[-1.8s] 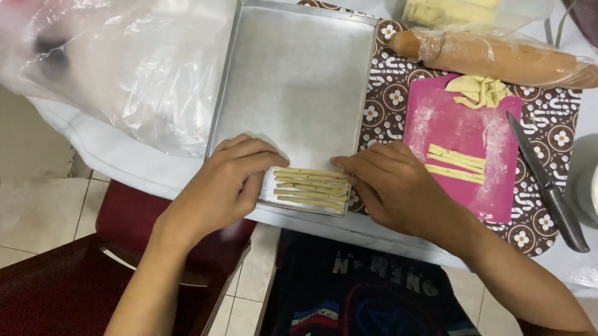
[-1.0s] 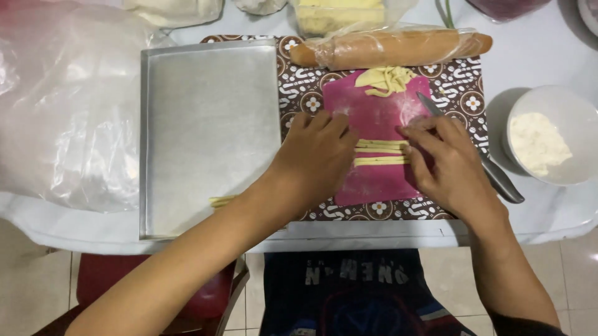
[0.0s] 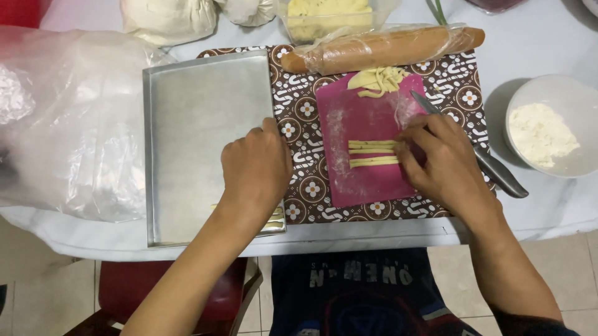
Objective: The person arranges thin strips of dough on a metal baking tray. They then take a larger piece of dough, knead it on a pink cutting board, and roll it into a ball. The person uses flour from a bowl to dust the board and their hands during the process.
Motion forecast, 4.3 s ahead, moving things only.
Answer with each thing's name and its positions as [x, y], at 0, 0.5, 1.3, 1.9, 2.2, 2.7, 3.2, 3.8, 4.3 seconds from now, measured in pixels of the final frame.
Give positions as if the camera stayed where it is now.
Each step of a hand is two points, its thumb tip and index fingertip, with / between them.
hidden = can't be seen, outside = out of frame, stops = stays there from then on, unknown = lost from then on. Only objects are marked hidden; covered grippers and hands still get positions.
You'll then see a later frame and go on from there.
metal baking tray, mostly empty: [213, 147] [240, 152] [263, 134] stops
thin yellow dough strip: [373, 143] [373, 143] [373, 143] [373, 143] [373, 143] [388, 143] [391, 142] [394, 136] [405, 130]
thin yellow dough strip: [373, 147] [373, 147] [373, 147] [373, 147] [373, 147] [389, 146] [390, 146] [391, 138] [400, 129]
left hand: [278, 145]/[270, 147] [294, 152]/[299, 150] [318, 142]/[321, 135] [366, 160]/[372, 144] [362, 164]/[371, 147] [363, 160]/[372, 141] [374, 154]/[380, 139] [384, 143]/[389, 140] [400, 134]/[402, 131]
right hand: [396, 149]/[398, 139] [396, 146]/[397, 129] [396, 143]/[396, 134] [399, 151]/[397, 135] [401, 153]/[401, 141] [398, 152]/[398, 141] [400, 144]/[401, 132] [407, 133]/[404, 128] [418, 122]/[418, 115]

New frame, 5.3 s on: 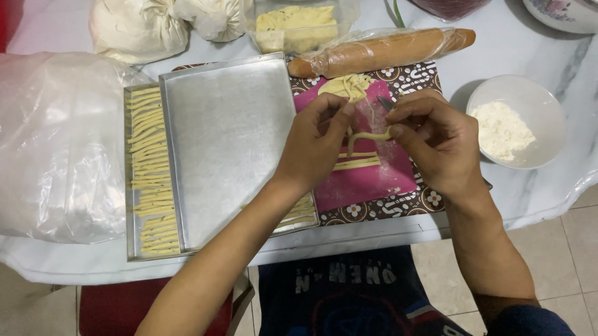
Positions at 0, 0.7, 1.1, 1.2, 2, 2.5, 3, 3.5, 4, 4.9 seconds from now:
thin yellow dough strip: [370, 136] [360, 128] [302, 155] [268, 169] [233, 190] [256, 193] [262, 198] [269, 194] stops
thin yellow dough strip: [349, 133] [283, 108] [216, 125] [201, 136] [236, 186] [242, 192] [246, 192] [253, 180] [273, 178] [274, 187]
left hand: [350, 106]/[357, 114] [256, 84]/[271, 98] [177, 101]/[200, 109] [163, 111]/[184, 118] [249, 210]/[250, 182] [239, 205]/[240, 187] [231, 201]/[242, 191] [240, 185]/[252, 164] [247, 190]/[257, 175] [217, 198]/[241, 188]
right hand: [391, 125]/[392, 116] [404, 118]/[408, 113] [321, 132]/[320, 130] [288, 148]/[281, 144] [243, 172]/[238, 172] [281, 179]/[278, 176] [303, 184]/[289, 191] [271, 186]/[260, 143] [294, 176]/[276, 159] [318, 165]/[288, 165]

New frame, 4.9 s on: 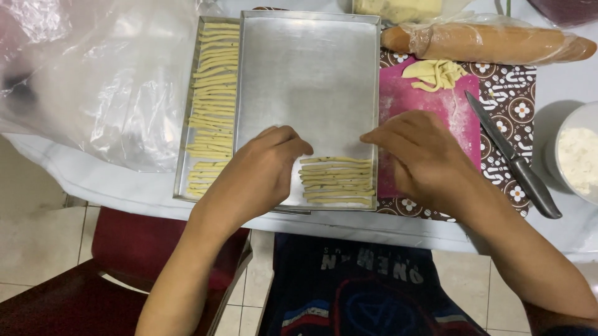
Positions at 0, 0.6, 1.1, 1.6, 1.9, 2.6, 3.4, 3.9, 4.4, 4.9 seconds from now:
thin yellow dough strip: [425, 144] [425, 144] [432, 147] [441, 137] [461, 134] [338, 155] stops
thin yellow dough strip: [402, 155] [402, 155] [402, 155] [402, 155] [402, 155] [402, 155] [402, 155] [402, 155] [415, 157] [420, 156]
left hand: [283, 157]/[309, 152] [378, 148]/[398, 154] [393, 143]/[402, 140] [445, 129]/[449, 131] [454, 127]/[456, 126] [308, 157]/[315, 156] [279, 146]/[314, 143] [384, 150]/[393, 157] [396, 176]/[413, 157] [412, 163]/[426, 147]
right hand: [399, 148]/[367, 140] [451, 157]/[449, 138] [449, 154]/[450, 141] [426, 147]/[435, 139] [450, 149]/[452, 139] [361, 159]/[362, 159] [384, 143]/[372, 143] [451, 162]/[452, 138] [446, 167]/[449, 156] [448, 160]/[451, 152]

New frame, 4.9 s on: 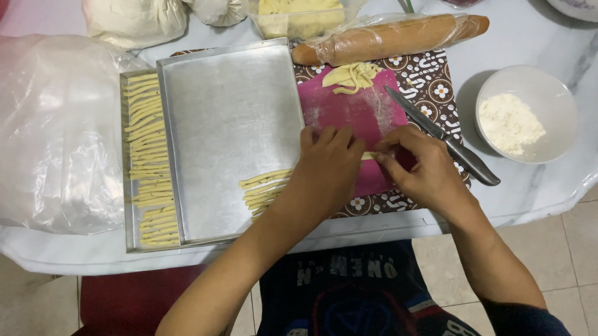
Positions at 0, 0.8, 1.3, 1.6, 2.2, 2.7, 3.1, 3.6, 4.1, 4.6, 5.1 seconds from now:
thin yellow dough strip: [369, 154] [358, 138] [311, 150] [276, 168] [265, 171] stops
thin yellow dough strip: [367, 158] [367, 158] [367, 158] [367, 158] [367, 158] [367, 158] [365, 158] [364, 158] [317, 158] [277, 162] [271, 165]
left hand: [349, 167]/[358, 149] [342, 147]/[352, 145] [275, 169]/[287, 159] [245, 175]/[255, 169] [219, 177]/[244, 173] [275, 166]/[287, 158] [326, 165]/[331, 160] [328, 170]/[336, 159] [273, 168]/[282, 163] [235, 174]/[243, 173] [229, 173]/[235, 170]
right hand: [377, 157]/[378, 150] [376, 131]/[377, 126] [343, 138]/[343, 133] [303, 160]/[300, 159] [299, 161]/[297, 168] [361, 163]/[354, 136] [379, 164]/[382, 153] [381, 162]/[385, 159] [345, 157]/[343, 151] [297, 153]/[300, 152] [301, 154]/[304, 156]

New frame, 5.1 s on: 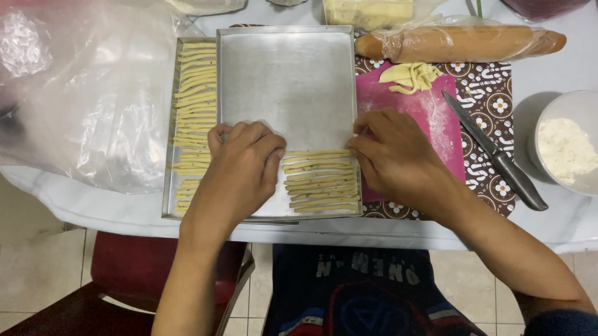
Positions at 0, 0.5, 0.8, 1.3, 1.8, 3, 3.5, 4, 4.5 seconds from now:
metal baking tray, mostly empty: [288, 120] [288, 120] [290, 120] [286, 117] [277, 118] stops
clump of yellow dough scraps: [410, 77] [410, 77] [410, 77] [410, 77] [410, 77] [405, 75] [407, 76] [418, 76] [418, 130]
left hand: [280, 154]/[285, 152] [254, 159]/[259, 149] [239, 149]/[232, 130] [229, 135]/[230, 121] [335, 162]/[334, 145] [438, 205]/[446, 200] [437, 204]/[446, 198] [437, 205]/[447, 197] [434, 185]/[409, 137]
right hand: [354, 147]/[354, 149] [375, 181]/[374, 147] [355, 225]/[363, 159] [343, 215]/[355, 156] [339, 222]/[351, 162] [402, 81]/[422, 72] [397, 87]/[419, 74] [418, 79]/[429, 77] [431, 136]/[418, 113]

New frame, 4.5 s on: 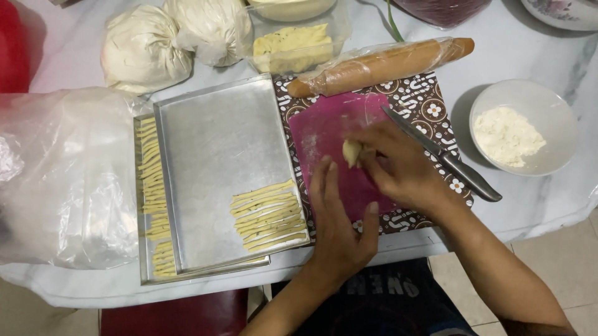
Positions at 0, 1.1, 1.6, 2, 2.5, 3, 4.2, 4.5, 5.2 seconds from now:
clump of yellow dough scraps: [356, 152] [363, 167] [343, 174] [356, 178] [358, 173] [353, 165] stops
left hand: [371, 204]/[335, 167] [358, 178]/[365, 163] [342, 191]/[324, 159] [381, 190]/[351, 149] [405, 207]/[354, 149] [396, 209]/[339, 152] [353, 192]/[331, 150] stops
right hand: [364, 157]/[348, 139] [364, 104]/[369, 98] [345, 178]/[337, 166] [356, 179]/[348, 165] [356, 186]/[342, 167] [362, 179]/[351, 154] [353, 179]/[339, 149] [355, 170]/[347, 158] [359, 185]/[348, 150]

